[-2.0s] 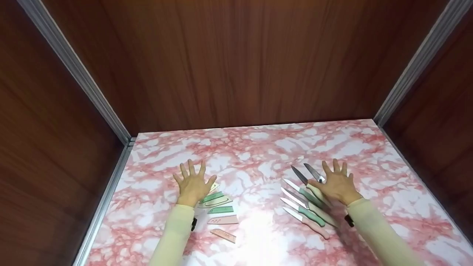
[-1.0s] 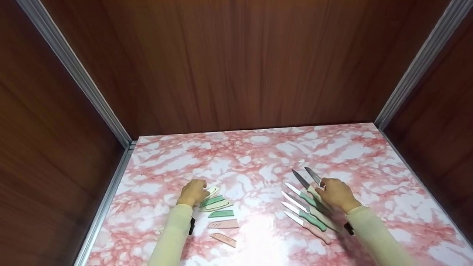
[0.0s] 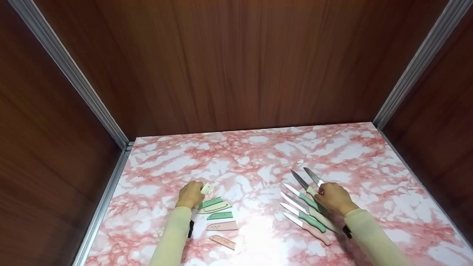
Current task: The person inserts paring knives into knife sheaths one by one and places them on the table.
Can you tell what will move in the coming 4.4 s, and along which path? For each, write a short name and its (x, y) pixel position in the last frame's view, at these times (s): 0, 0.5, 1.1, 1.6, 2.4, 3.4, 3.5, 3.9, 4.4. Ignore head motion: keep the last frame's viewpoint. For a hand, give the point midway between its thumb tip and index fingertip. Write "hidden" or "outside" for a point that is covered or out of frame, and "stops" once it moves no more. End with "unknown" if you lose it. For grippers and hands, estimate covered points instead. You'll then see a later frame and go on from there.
cream knife sheath: (204, 191) (199, 187) (195, 183) (208, 185) (231, 190) (246, 196) stops
cream-handled paring knife: (310, 189) (309, 189) (309, 189) (312, 182) (303, 185) (293, 195) stops
left hand: (207, 192) (202, 188) (199, 180) (212, 184) (235, 189) (250, 196) stops
right hand: (321, 193) (319, 195) (319, 196) (322, 185) (308, 184) (301, 193) stops

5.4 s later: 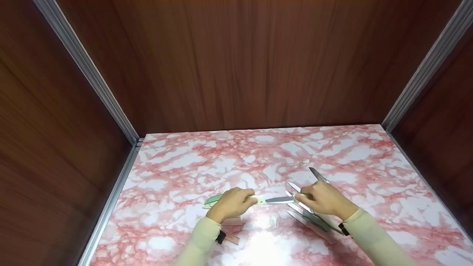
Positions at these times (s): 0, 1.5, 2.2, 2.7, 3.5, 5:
cream-handled paring knife: (296, 199) (295, 199) (292, 200) (291, 201) (289, 202) (288, 205)
left hand: (256, 199) (255, 200) (258, 201) (259, 201) (260, 203) (265, 204)
right hand: (305, 197) (305, 198) (302, 199) (301, 199) (298, 200) (296, 202)

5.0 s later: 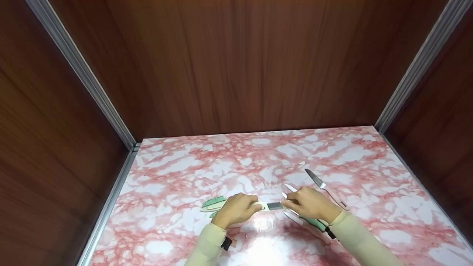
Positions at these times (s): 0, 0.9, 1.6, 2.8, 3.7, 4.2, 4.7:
cream-handled paring knife: (284, 205) (281, 205) (280, 204) (277, 203) stops
right hand: (291, 203) (289, 203) (286, 203) (285, 202) stops

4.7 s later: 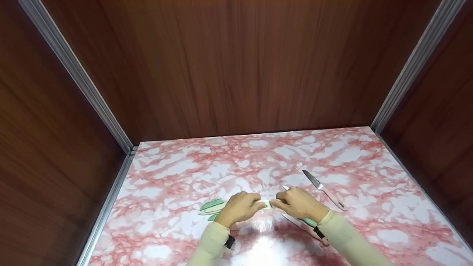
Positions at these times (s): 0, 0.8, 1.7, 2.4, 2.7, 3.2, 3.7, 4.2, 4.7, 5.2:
cream knife sheath: (259, 204) (262, 178) (256, 164) (253, 157) (248, 156) stops
cream-handled paring knife: (273, 203) (280, 183) (268, 172) (259, 168) (254, 167) (250, 167) stops
green knife sheath: (211, 204) (211, 204) (211, 204) (211, 204) (213, 198) (210, 197) (215, 191) (224, 189) stops
left hand: (264, 203) (225, 195) (218, 199) (217, 200) (217, 201) (216, 199) (221, 194) (227, 192) stops
right hand: (279, 203) (286, 183) (273, 173) (265, 173) (261, 173) (254, 174) (261, 171) (280, 174) (300, 187) (306, 196)

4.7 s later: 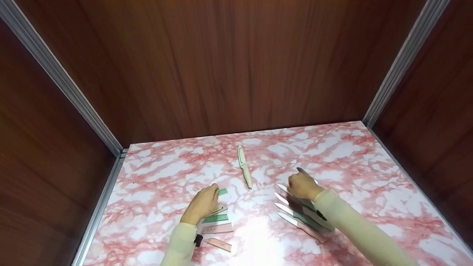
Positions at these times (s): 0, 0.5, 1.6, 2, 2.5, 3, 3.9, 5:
green knife sheath: (220, 193) (218, 193) (222, 193) (229, 192) (235, 192) (240, 193) (241, 195) (244, 199)
green-handled paring knife: (297, 197) (296, 197) (294, 185) (289, 180) (284, 185) (276, 190) (276, 192) (273, 196)
left hand: (222, 191) (221, 192) (227, 191) (234, 190) (239, 191) (243, 194) (245, 195) (248, 197)
right hand: (295, 185) (301, 194) (299, 185) (291, 179) (285, 183) (277, 188) (276, 190) (279, 195)

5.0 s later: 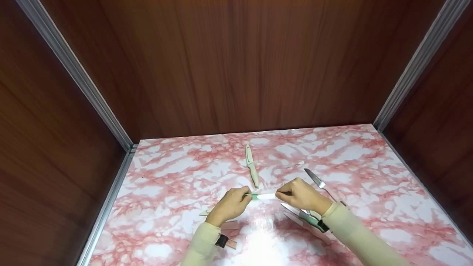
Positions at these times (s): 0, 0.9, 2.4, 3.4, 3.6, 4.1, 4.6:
green-handled paring knife: (280, 195) (278, 196) (276, 197) (273, 197) stops

